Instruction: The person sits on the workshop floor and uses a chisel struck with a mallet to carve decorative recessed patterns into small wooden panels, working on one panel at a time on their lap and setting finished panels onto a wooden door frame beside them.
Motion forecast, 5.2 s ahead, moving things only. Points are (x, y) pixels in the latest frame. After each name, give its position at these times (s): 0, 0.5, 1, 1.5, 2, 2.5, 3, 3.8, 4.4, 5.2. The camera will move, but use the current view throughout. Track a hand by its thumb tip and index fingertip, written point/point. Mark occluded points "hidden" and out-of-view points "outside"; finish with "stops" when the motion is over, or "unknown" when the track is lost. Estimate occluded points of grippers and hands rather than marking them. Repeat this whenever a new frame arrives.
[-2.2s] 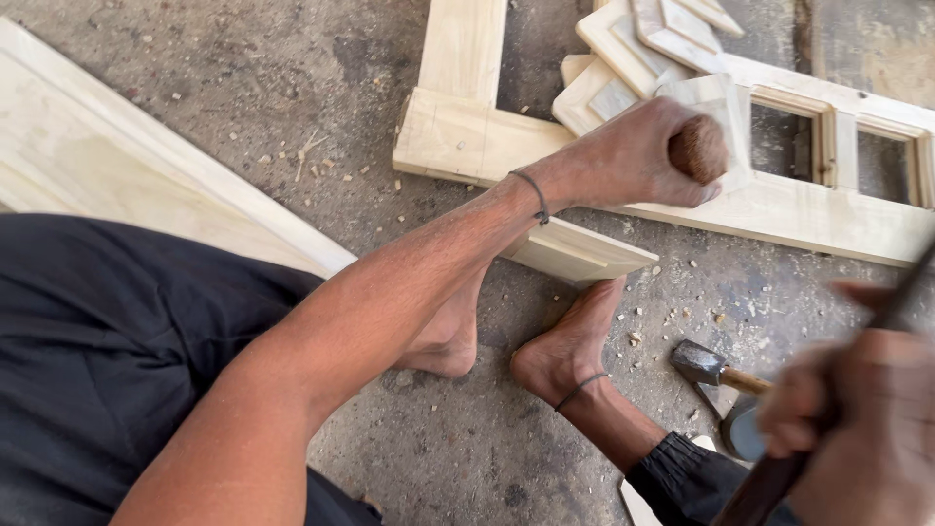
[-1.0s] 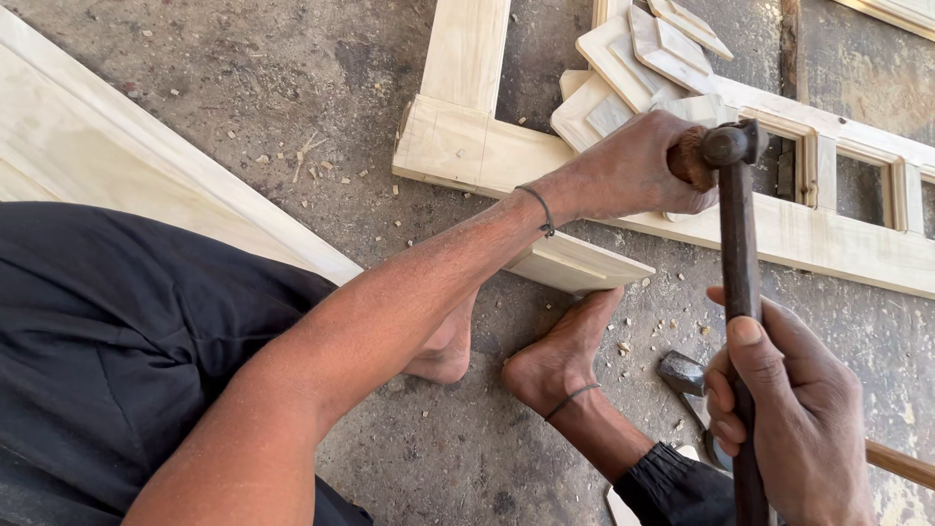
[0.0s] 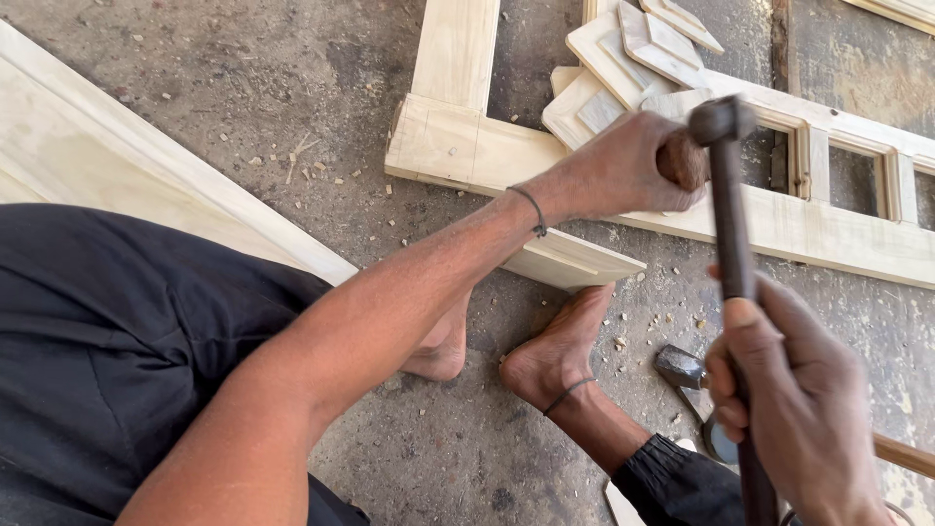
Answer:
ball-peen hammer with dark handle: (735, 263) (792, 235) (829, 401) (876, 292) (833, 245) (844, 170) (844, 213) outside (885, 320) (886, 251)
wooden-handled chisel: (679, 161) (651, 128) (639, 123) (598, 90) (606, 95) (573, 89) (585, 63) (662, 169) (643, 173) (681, 181)
left hand: (694, 199)/(684, 185) (685, 168)/(668, 156) (674, 162)/(652, 150) (640, 125)/(620, 124) (651, 128)/(631, 125) (623, 114)/(605, 119) (644, 90)/(623, 96) (711, 153)/(685, 157) (700, 168)/(674, 177) (731, 208)/(707, 205)
right hand: (758, 321)/(733, 303) (804, 285)/(777, 292) (902, 280)/(844, 336) (895, 282)/(842, 252) (837, 287)/(808, 262) (801, 207)/(774, 253) (840, 286)/(819, 242) outside/(899, 327) (879, 365)/(871, 306) (872, 318)/(925, 219)

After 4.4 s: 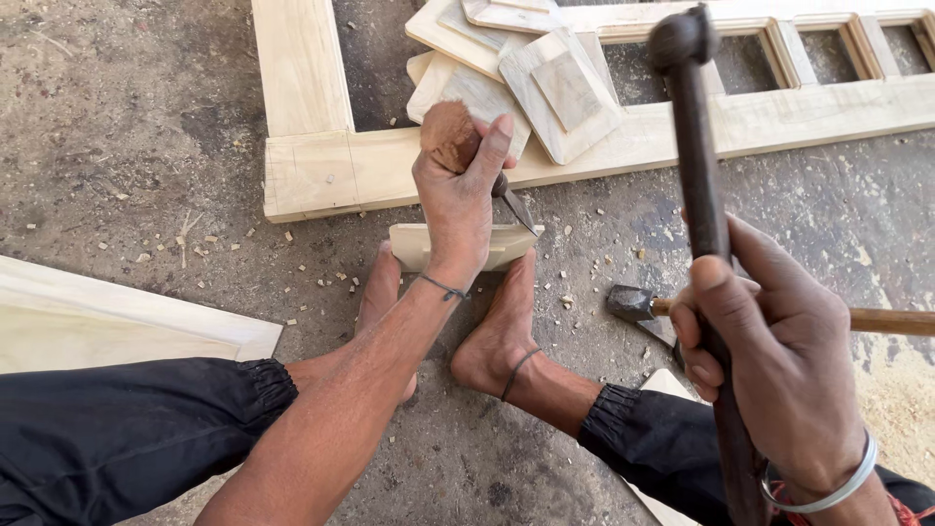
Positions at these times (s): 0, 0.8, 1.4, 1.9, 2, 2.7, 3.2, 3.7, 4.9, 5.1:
ball-peen hammer with dark handle: (704, 219) (645, 163) (670, 145) (879, 154) (794, 196) (908, 189) (919, 209) (726, 257) (679, 307) (684, 310)
wooden-handled chisel: (465, 149) (515, 141) (548, 129) (590, 123) (591, 125) (619, 131) (637, 135) (652, 134) (646, 274) (643, 277)
left hand: (511, 126)/(499, 142) (568, 151)/(550, 155) (593, 135)/(577, 124) (628, 136)/(611, 114) (628, 142)/(613, 120) (648, 150)/(634, 113) (660, 152)/(652, 122) (671, 157)/(668, 122) (682, 235)/(663, 227) (472, 254)/(462, 225)
right hand: (705, 268)/(696, 208) (651, 235)/(670, 118) (720, 241)/(722, 141) (825, 196)/(863, 63) (747, 217)/(795, 105) (868, 254)/(913, 146) (827, 272)/(867, 182) (767, 276)/(790, 204) (641, 333)/(633, 327) (651, 330)/(646, 329)

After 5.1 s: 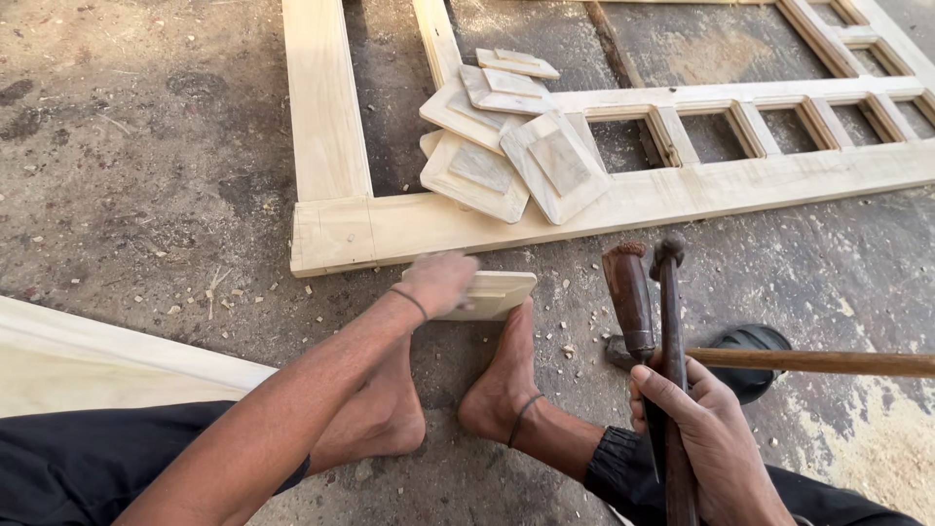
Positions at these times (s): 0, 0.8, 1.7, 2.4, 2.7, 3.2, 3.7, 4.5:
ball-peen hammer with dark handle: (672, 351) (697, 338) (682, 334) (668, 346) (668, 338) (659, 331) (649, 323) (646, 323)
wooden-handled chisel: (634, 321) (661, 312) (645, 312) (635, 321) (633, 318) (624, 319) (617, 318) (613, 317)
small raised wooden panel: (479, 295) (532, 126) stops
left hand: (479, 304)/(470, 278) (596, 237)/(623, 243) (456, 319)/(487, 308) (410, 309)/(407, 304) (419, 299)/(433, 298) (421, 282)/(493, 284) (416, 289)/(422, 275) (409, 280)/(412, 272)
right hand: (643, 369)/(640, 369) (671, 360)/(661, 358) (650, 368)/(646, 368) (636, 368)/(638, 369) (633, 367)/(636, 364) (627, 370)/(633, 360) (626, 365)/(641, 353) (624, 362)/(641, 349)

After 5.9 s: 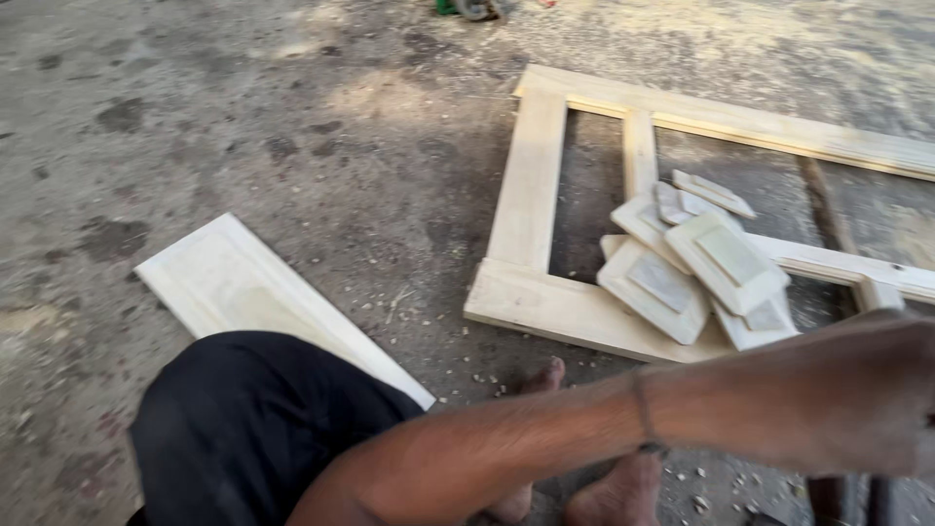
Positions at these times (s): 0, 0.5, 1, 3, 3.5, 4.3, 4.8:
ball-peen hammer with dark handle: hidden hidden (861, 511) hidden hidden (677, 361) (635, 343)
wooden-handled chisel: hidden hidden (816, 486) hidden hidden (663, 327) (616, 318)
long raised wooden panel: (263, 300) (263, 300) (263, 300) (246, 350) (235, 343) (313, 314) (423, 273)
left hand: (856, 478)/(822, 432) (430, 243)/(424, 241) unknown

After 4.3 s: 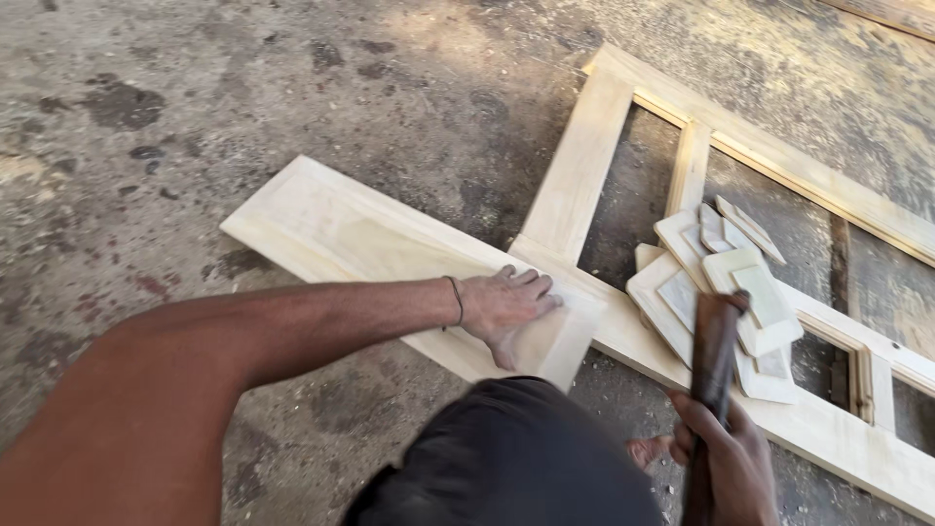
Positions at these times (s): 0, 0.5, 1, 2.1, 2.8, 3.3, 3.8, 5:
ball-peen hammer with dark handle: (716, 394) (668, 363) (691, 378) (746, 431) (805, 509) outside outside outside
wooden-handled chisel: (710, 358) (654, 334) (681, 343) (740, 392) (817, 457) (791, 494) (713, 478) (794, 500)
long raised wooden panel: (402, 263) (487, 280) (453, 284) (470, 323) (559, 429) (582, 491) (404, 375) (422, 351)
left hand: (495, 376)/(552, 299) (553, 400)/(599, 323) (545, 293)/(530, 286) (567, 372)/(546, 370) (658, 492)/(664, 431) (801, 444)/(792, 285) (553, 399)/(570, 340) (825, 481)/(817, 450)
right hand: (682, 400)/(678, 389) (636, 363)/(647, 364) (661, 371)/(671, 363) (716, 418)/(724, 404) (781, 481)/(784, 463) (755, 525)/(763, 505) (688, 509)/(688, 488) outside

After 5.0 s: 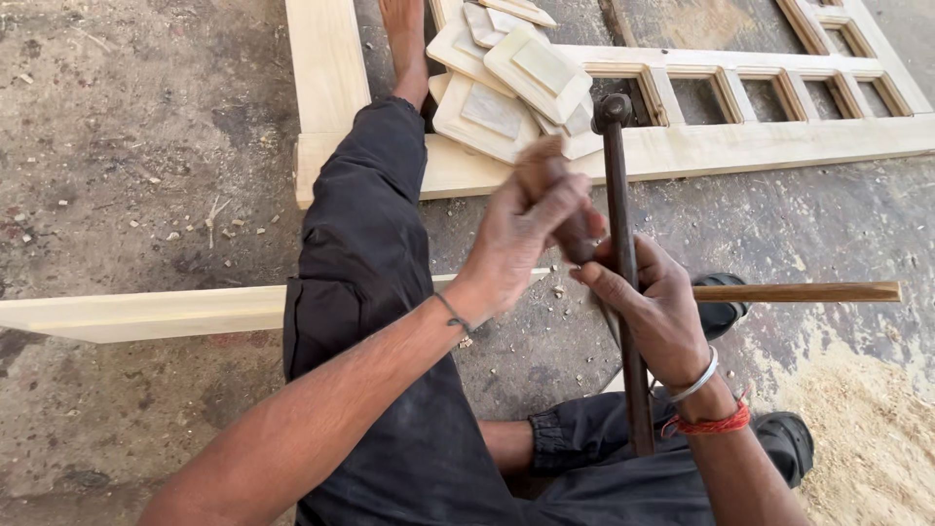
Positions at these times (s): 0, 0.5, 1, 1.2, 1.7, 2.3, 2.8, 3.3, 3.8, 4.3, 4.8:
ball-peen hammer with dark handle: (624, 248) (721, 278) (697, 259) (663, 236) (658, 199) (683, 166) (608, 231) (658, 207) (800, 176) (682, 240) (725, 228)
wooden-handled chisel: (567, 219) (524, 201) (525, 199) (509, 196) (514, 207) (515, 210) (528, 218) (554, 202) (562, 203) (584, 207) (613, 201)
left hand: (571, 190)/(572, 169) (569, 203)/(552, 207) (571, 203)/(552, 209) (558, 196)/(544, 202) (566, 209)/(552, 220) (564, 212)/(550, 215) (576, 216)/(564, 214) (601, 212)/(578, 220) (610, 218)/(582, 224) (631, 219)/(608, 211) (647, 217)/(625, 210)
right hand: (593, 269)/(592, 244) (712, 304)/(694, 289) (693, 311)/(703, 251) (685, 301)/(696, 224) (714, 294)/(715, 208) (677, 267)/(662, 184) (658, 306)/(640, 220) (710, 291)/(713, 214) (756, 288)/(765, 201) (706, 316)/(707, 231) (756, 321)/(765, 238)

